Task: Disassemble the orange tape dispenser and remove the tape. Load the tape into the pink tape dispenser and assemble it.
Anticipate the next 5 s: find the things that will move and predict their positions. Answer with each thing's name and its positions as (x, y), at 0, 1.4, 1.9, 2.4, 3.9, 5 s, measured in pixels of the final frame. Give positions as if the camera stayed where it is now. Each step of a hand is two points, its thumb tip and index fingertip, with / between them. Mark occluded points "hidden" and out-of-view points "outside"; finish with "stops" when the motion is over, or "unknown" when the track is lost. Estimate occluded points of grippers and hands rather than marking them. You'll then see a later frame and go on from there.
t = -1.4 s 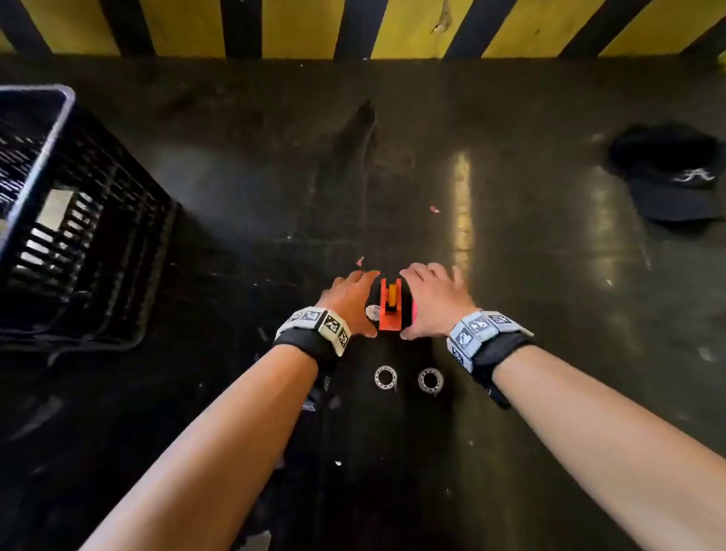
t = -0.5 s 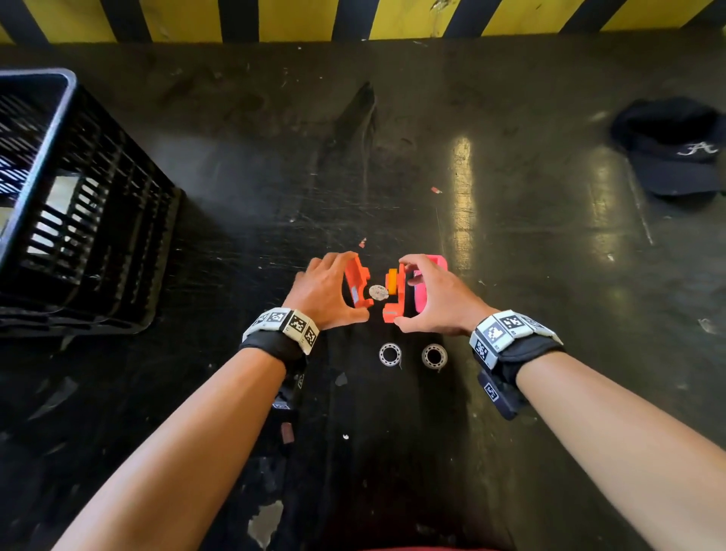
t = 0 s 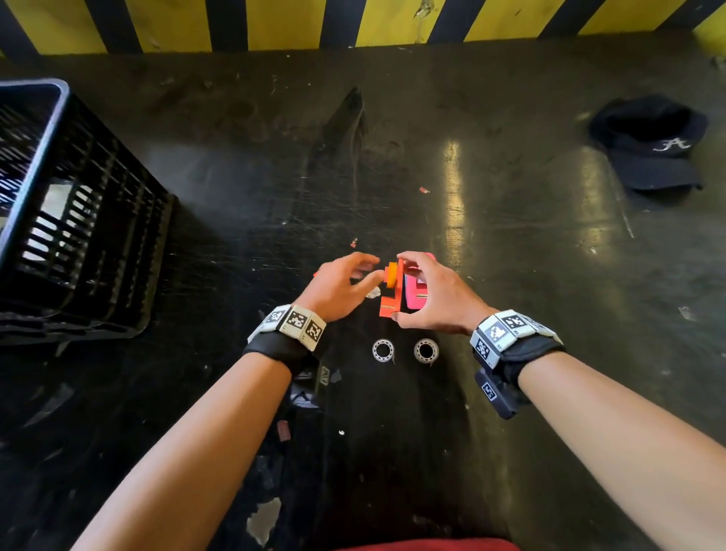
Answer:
orange tape dispenser body: (395, 294) (421, 315) (405, 311) (398, 292) (412, 286) (406, 297)
orange dispenser side cover: hidden (326, 283) (326, 283) (334, 291) (398, 284) (392, 301)
yellow tape roll: (391, 275) (339, 340) stops
white tape roll: (383, 350) (395, 296) (402, 290) (395, 273) (408, 267) (405, 277)
left hand: (380, 274)/(374, 256) (393, 303)/(393, 282) (397, 296)/(398, 274) (346, 307)/(329, 258) (405, 300)/(393, 258) (404, 272)/(403, 268)
right hand: (392, 319)/(399, 256) (415, 339)/(424, 279) (400, 331)/(405, 270) (393, 309)/(396, 264) (411, 297)/(406, 259) (404, 322)/(407, 253)

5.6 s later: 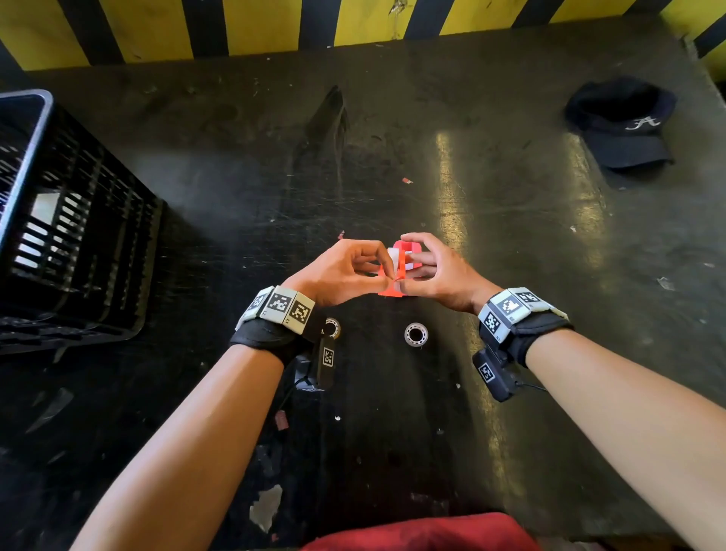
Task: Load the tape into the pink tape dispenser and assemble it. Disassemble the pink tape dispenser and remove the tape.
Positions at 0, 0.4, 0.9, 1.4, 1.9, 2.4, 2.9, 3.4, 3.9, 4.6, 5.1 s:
orange tape dispenser body: (396, 276) (394, 270) (392, 277) (377, 252) (373, 257) (381, 261) stops
orange dispenser side cover: (382, 279) (382, 269) (380, 274) (366, 253) (365, 263) stops
white tape roll: (392, 258) (393, 254) (390, 262) (373, 247) (372, 254) stops
white tape roll: hidden hidden hidden hidden hidden (409, 259) (413, 255) (391, 251) (396, 259) (379, 322) hidden
clear plastic tape spindle: hidden hidden hidden hidden hidden hidden hidden hidden hidden (422, 288) (434, 297)
left hand: (386, 284)/(389, 279) (383, 250)/(381, 241) (384, 292)/(387, 241) (374, 289)/(371, 216) (373, 295)/(368, 232) (382, 294)/(370, 219) (411, 269)/(411, 245) (388, 266)/(389, 242) (393, 274)/(395, 250) (380, 330)/(378, 313) (416, 344)/(429, 319)
right hand: (395, 292)/(399, 243) (397, 288)/(400, 238) (393, 297)/(396, 241) (377, 288)/(380, 231) (380, 294)/(380, 239) (411, 301)/(412, 242) (417, 299)/(414, 235) (416, 298)/(415, 234) (406, 267)/(406, 259) (427, 293)/(430, 292) (437, 300)/(442, 299)

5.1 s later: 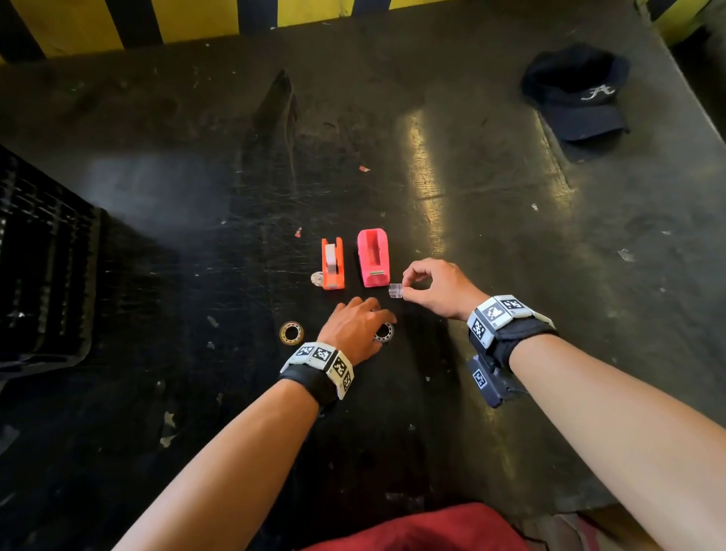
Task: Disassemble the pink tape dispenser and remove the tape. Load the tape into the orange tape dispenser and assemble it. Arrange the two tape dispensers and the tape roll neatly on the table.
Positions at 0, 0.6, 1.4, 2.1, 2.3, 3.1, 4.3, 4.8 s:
white tape roll: (383, 332) (378, 296) (353, 262) (364, 252) (362, 250) (366, 250) (373, 250) (369, 255)
left hand: (382, 341)/(395, 314) (377, 312)/(376, 282) (352, 275)/(349, 250) (364, 267)/(360, 237) (364, 269)/(354, 231) (363, 258)/(362, 255) (299, 288)/(309, 277) (308, 344)/(303, 300)
right hand: (399, 294)/(404, 292) (382, 300)/(385, 299) (378, 294)/(376, 225) (365, 299)/(364, 226) (362, 298)/(363, 230) (367, 297)/(365, 240) (372, 289)/(372, 227) (354, 301)/(359, 245)

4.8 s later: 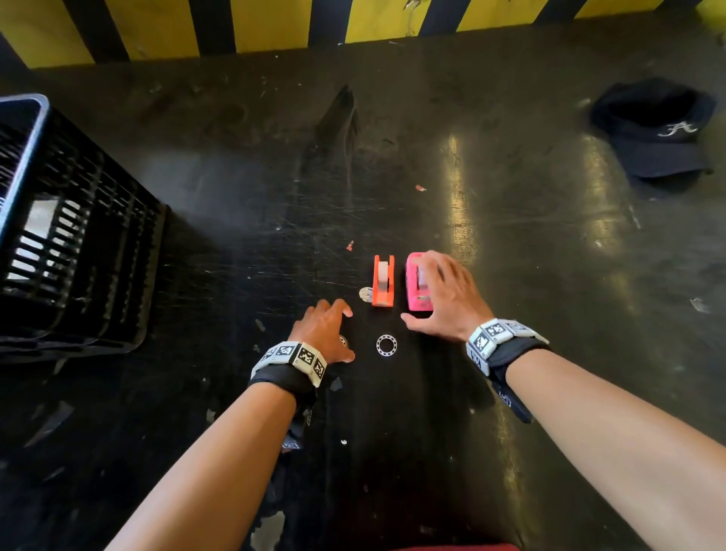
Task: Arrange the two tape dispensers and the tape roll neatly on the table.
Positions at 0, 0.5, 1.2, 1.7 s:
yellow tape roll: (341, 342) (338, 346) (309, 294) (306, 281)
white tape roll: (387, 345) (386, 347) (347, 289) (344, 283)
left hand: (352, 360)/(349, 314) (344, 355)/(344, 331) (322, 302)/(317, 279) (321, 290)/(314, 269)
right hand: (404, 322)/(413, 266) (393, 363)/(379, 343) (358, 299)/(358, 294) (348, 287)/(347, 278)

